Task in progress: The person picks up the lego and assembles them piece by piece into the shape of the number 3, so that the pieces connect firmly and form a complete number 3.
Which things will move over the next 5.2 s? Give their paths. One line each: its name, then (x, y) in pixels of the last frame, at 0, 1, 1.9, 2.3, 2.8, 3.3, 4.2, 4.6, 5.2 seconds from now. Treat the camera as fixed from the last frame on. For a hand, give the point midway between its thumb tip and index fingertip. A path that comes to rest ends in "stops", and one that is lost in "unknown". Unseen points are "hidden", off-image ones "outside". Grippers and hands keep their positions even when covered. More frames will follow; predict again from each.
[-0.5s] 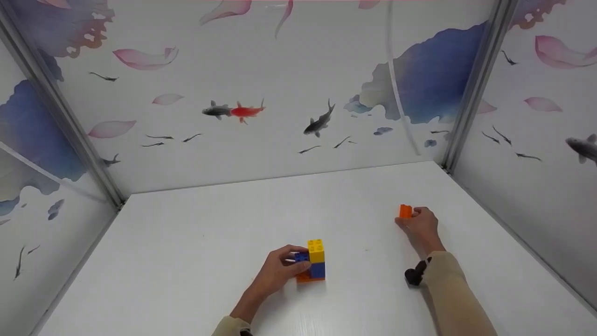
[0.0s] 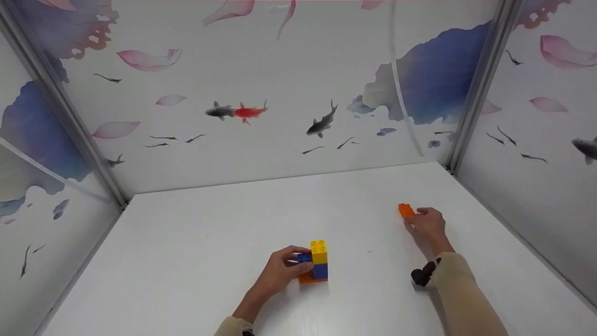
flat orange lego brick: (407, 211) (399, 192) (367, 187) (350, 196) (329, 215) (317, 226) (310, 243) stops
right hand: (416, 215) (407, 195) (378, 193) (362, 201) (342, 219) (330, 230) (322, 243) stops

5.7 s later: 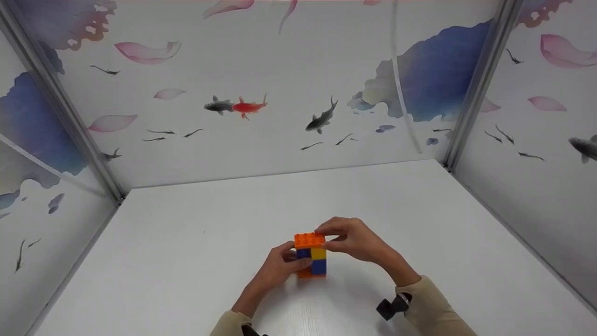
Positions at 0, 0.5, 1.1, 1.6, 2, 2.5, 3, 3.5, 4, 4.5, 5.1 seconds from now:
flat orange lego brick: (310, 240) (309, 240) (310, 241) (310, 241) (310, 241) (310, 241) (305, 233) (306, 222) (304, 215) (302, 217) (300, 222)
yellow, blue and orange lego stack: (315, 260) (315, 260) (315, 260) (315, 260) (315, 260) (315, 260) (311, 255) (310, 248) stops
left hand: (315, 251) (316, 251) (315, 251) (315, 251) (308, 255) (306, 255) (303, 248) (300, 239) (298, 238) (297, 241) (296, 244)

